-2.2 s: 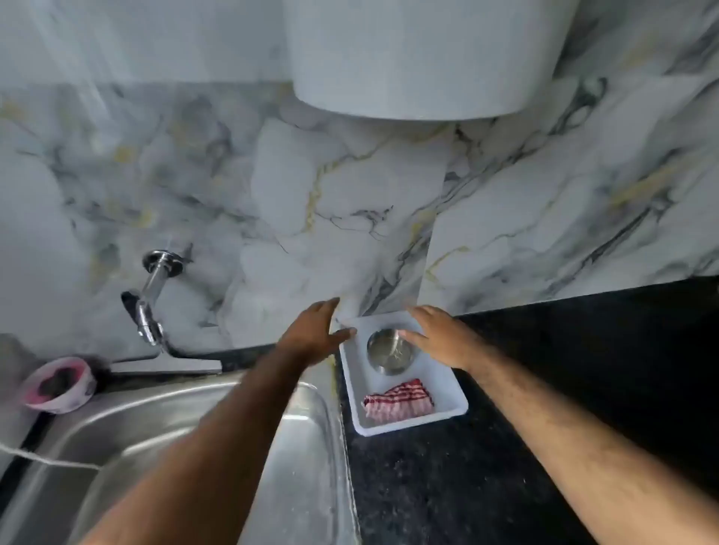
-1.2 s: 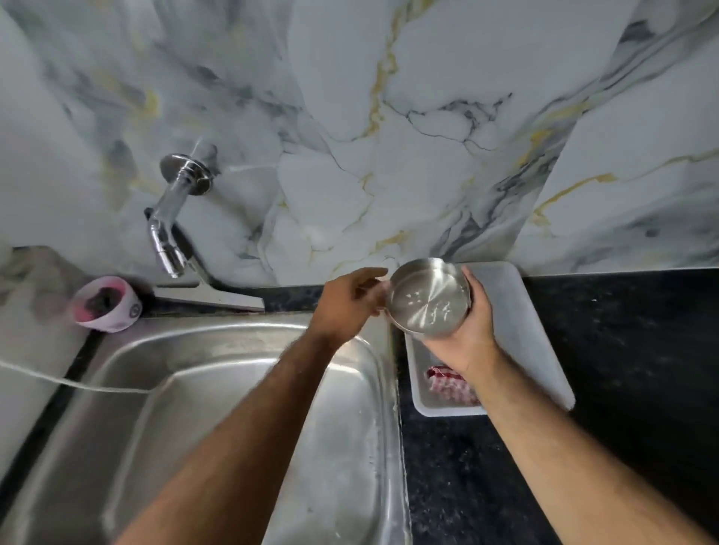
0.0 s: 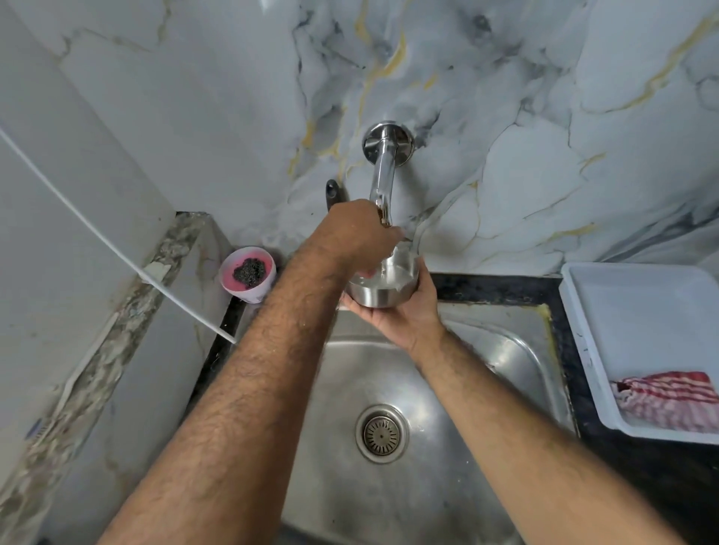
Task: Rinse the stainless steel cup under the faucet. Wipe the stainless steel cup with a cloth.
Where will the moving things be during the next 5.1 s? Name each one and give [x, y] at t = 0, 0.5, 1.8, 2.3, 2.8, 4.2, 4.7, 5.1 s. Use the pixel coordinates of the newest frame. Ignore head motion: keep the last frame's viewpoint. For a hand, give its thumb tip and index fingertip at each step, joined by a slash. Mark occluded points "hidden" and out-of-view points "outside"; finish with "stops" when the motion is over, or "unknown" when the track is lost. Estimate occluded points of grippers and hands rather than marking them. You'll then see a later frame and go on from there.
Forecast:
stainless steel cup: [383, 280] [376, 282] [503, 312] outside outside [556, 299] [579, 276] [555, 303]
red and white checked cloth: [668, 401] [668, 401] [668, 401] [714, 403] outside [539, 337] [577, 306] [538, 280]
left hand: [401, 223]/[378, 240] [411, 225]/[379, 238] [378, 231]/[394, 263] [708, 404]/[710, 380] outside [562, 322]/[561, 319] [588, 294]/[608, 292] [533, 246]/[549, 259]
right hand: [411, 253]/[353, 264] [397, 251]/[347, 258] [537, 286]/[494, 287] outside outside [575, 262]/[531, 250] [613, 242]/[539, 244] [601, 275]/[550, 279]

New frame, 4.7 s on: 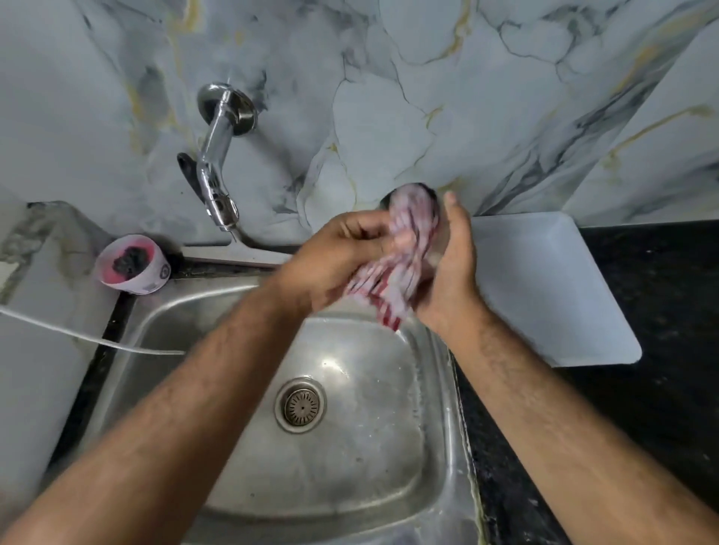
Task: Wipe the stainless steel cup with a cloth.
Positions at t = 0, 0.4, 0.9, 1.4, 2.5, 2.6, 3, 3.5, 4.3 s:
stainless steel cup: [418, 230] [402, 258] [400, 254] [411, 258] [413, 282] [398, 292] [426, 295] [426, 291] [455, 281]
red and white checked cloth: [395, 258] [366, 235] [352, 212] [382, 192] [366, 282] [360, 281] [424, 284] [434, 251] [421, 312]
left hand: [407, 245]/[421, 241] [360, 204]/[377, 216] [347, 215]/[343, 213] [367, 203]/[367, 201] [331, 257]/[344, 250] [337, 259]/[342, 260] [417, 262]/[422, 265] [409, 266]/[415, 252] [422, 298]/[446, 304]
right hand: [434, 193]/[387, 203] [430, 226]/[400, 237] [441, 203]/[418, 246] [454, 218]/[418, 226] [458, 255]/[411, 261] [440, 245]/[401, 258] [441, 247]/[381, 253] [440, 237]/[399, 240] [456, 238]/[441, 216]

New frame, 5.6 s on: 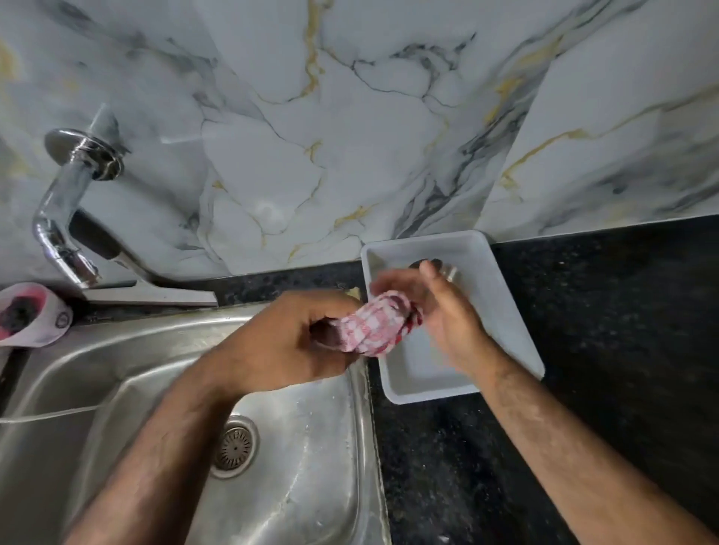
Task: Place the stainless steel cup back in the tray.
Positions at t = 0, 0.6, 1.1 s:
red and white checked cloth: [373, 324] [451, 340] [450, 346]
left hand: [361, 352]/[372, 336] [442, 335]/[436, 316] [438, 359]/[425, 326]
right hand: [414, 264]/[378, 280] [469, 324]/[454, 278] [469, 336]/[473, 328]

